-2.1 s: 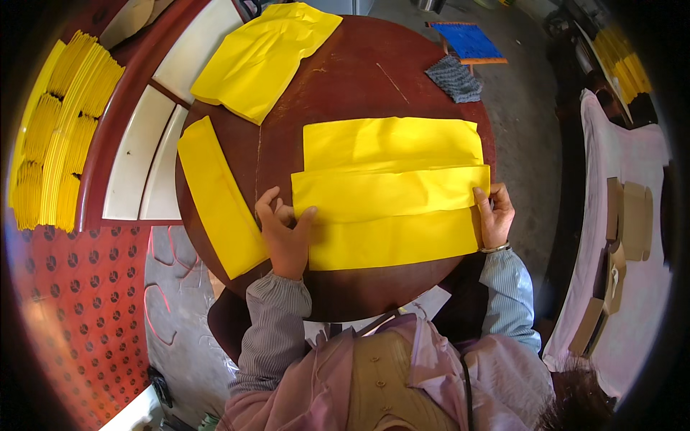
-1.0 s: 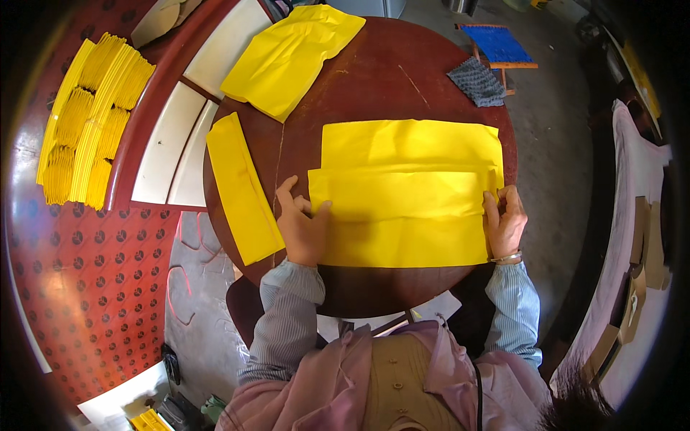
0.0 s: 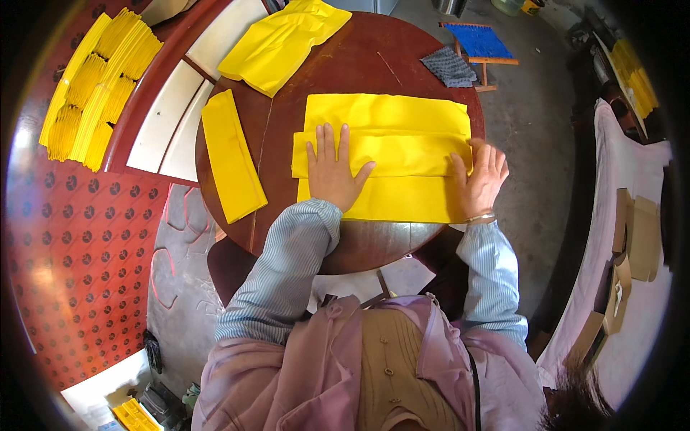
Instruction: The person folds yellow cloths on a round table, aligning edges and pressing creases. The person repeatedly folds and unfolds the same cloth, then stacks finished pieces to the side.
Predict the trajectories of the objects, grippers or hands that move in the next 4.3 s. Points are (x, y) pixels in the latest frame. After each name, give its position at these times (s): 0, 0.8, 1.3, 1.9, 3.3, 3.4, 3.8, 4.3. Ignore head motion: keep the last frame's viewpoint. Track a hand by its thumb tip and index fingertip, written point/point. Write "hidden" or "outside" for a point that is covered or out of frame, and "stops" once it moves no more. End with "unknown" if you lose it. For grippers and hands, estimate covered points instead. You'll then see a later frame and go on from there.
folded yellow cloth strip: (383, 155) (382, 156) (378, 155) (378, 156) (374, 184) (373, 184) stops
left hand: (369, 163)/(344, 125) (340, 169)/(352, 144) (346, 176)/(344, 148) (341, 175)/(332, 162) (360, 207)/(357, 182) (359, 208)/(357, 183) (359, 209)/(358, 183) (359, 213)/(358, 186)
right hand: (456, 153)/(464, 144) (435, 166)/(442, 141) (375, 175)/(364, 147) (384, 173)/(382, 165) (406, 207)/(409, 200) (390, 209)/(391, 201) (373, 205)/(369, 190) (373, 213)/(366, 192)

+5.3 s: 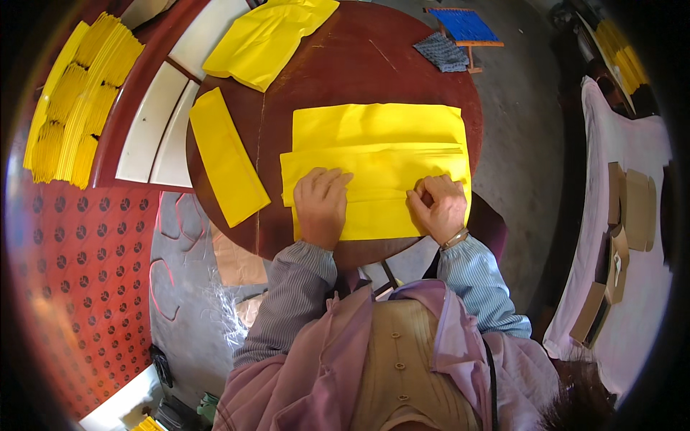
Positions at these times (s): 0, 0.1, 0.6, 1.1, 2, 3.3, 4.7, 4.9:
left hand: (341, 191)/(345, 180) (346, 194)/(359, 179) (326, 207)/(330, 196) (349, 203)/(347, 188) (317, 207)/(314, 194) (321, 205)/(327, 191) (364, 179)/(355, 141) (382, 181)/(365, 144)
right hand: (414, 194)/(421, 194) (402, 196)/(400, 187) (421, 199)/(423, 194) (434, 195)/(436, 186) (381, 201)/(375, 191) (440, 195)/(443, 191) (460, 186)/(468, 187) (459, 184)/(462, 166)

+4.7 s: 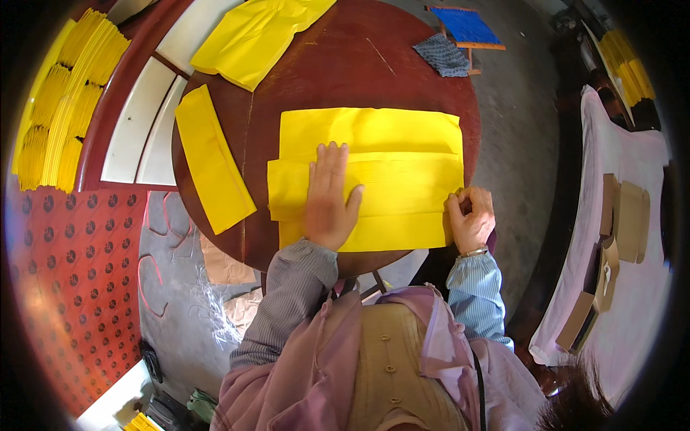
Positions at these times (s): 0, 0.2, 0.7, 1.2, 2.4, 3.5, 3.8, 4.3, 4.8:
folded yellow cloth strip: (368, 187) (370, 186) (368, 183) (370, 186) (368, 180) (229, 151) stops
left hand: (354, 188)/(347, 148) (372, 190)/(356, 150) (372, 188)/(340, 147) (359, 193)/(305, 146) (350, 208)/(356, 202) (206, 137)/(205, 135) (204, 134)/(204, 133) (205, 132)/(203, 130) (212, 137)/(199, 121)
right hand: (454, 197)/(462, 198) (453, 196)/(457, 178) (392, 185)/(397, 151) (414, 185)/(430, 150) (437, 165)/(436, 162) (251, 183)/(257, 175) (248, 182)/(255, 171) (250, 187)/(247, 160) (235, 222)/(218, 197)

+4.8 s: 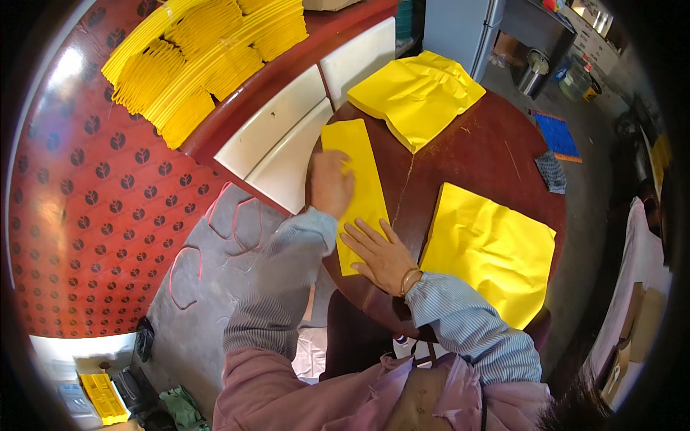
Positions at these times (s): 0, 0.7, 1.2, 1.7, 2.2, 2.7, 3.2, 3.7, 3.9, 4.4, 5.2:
left hand: (349, 176)/(342, 154) (369, 140)/(347, 117) (360, 148)/(340, 123) (435, 197)/(434, 157) (471, 254)/(468, 219) (464, 238)/(465, 202) (460, 236)/(465, 200) (475, 230)/(487, 198) (497, 292)/(509, 283) (481, 311)/(496, 303) (493, 304)/(492, 299)
right hand: (353, 267)/(344, 236) (352, 271)/(343, 239) (350, 270)/(342, 239) (455, 282)/(457, 254) (516, 240)/(527, 216) (525, 227)/(533, 206) (542, 178)/(547, 167) (518, 317)/(518, 311) (511, 322)/(514, 315) (509, 318)/(511, 311) (509, 315)/(513, 309)

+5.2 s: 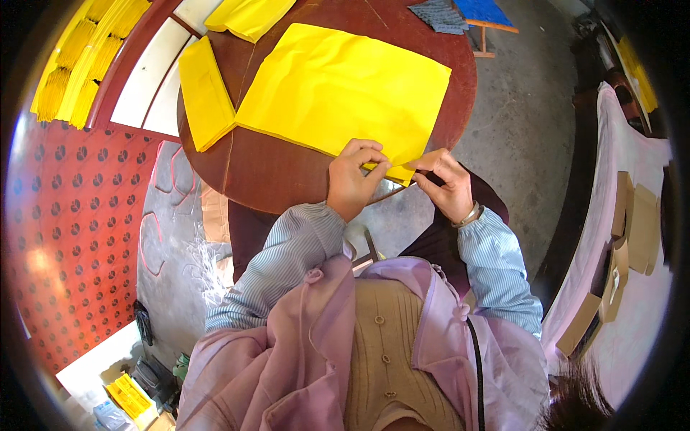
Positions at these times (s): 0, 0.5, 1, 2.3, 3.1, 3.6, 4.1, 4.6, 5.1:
left hand: (384, 166)/(382, 160) (385, 169)/(385, 160) (384, 162)/(384, 157) (387, 160)/(384, 155) (387, 159)/(383, 154) (385, 160)/(387, 151) (388, 151)/(386, 148) (387, 157)/(387, 149) (387, 151)/(384, 148)
right hand: (414, 178)/(414, 168) (411, 174)/(413, 168) (411, 172)/(413, 166) (412, 174)/(414, 163) (412, 174)/(415, 167) (412, 164)/(416, 158) stops

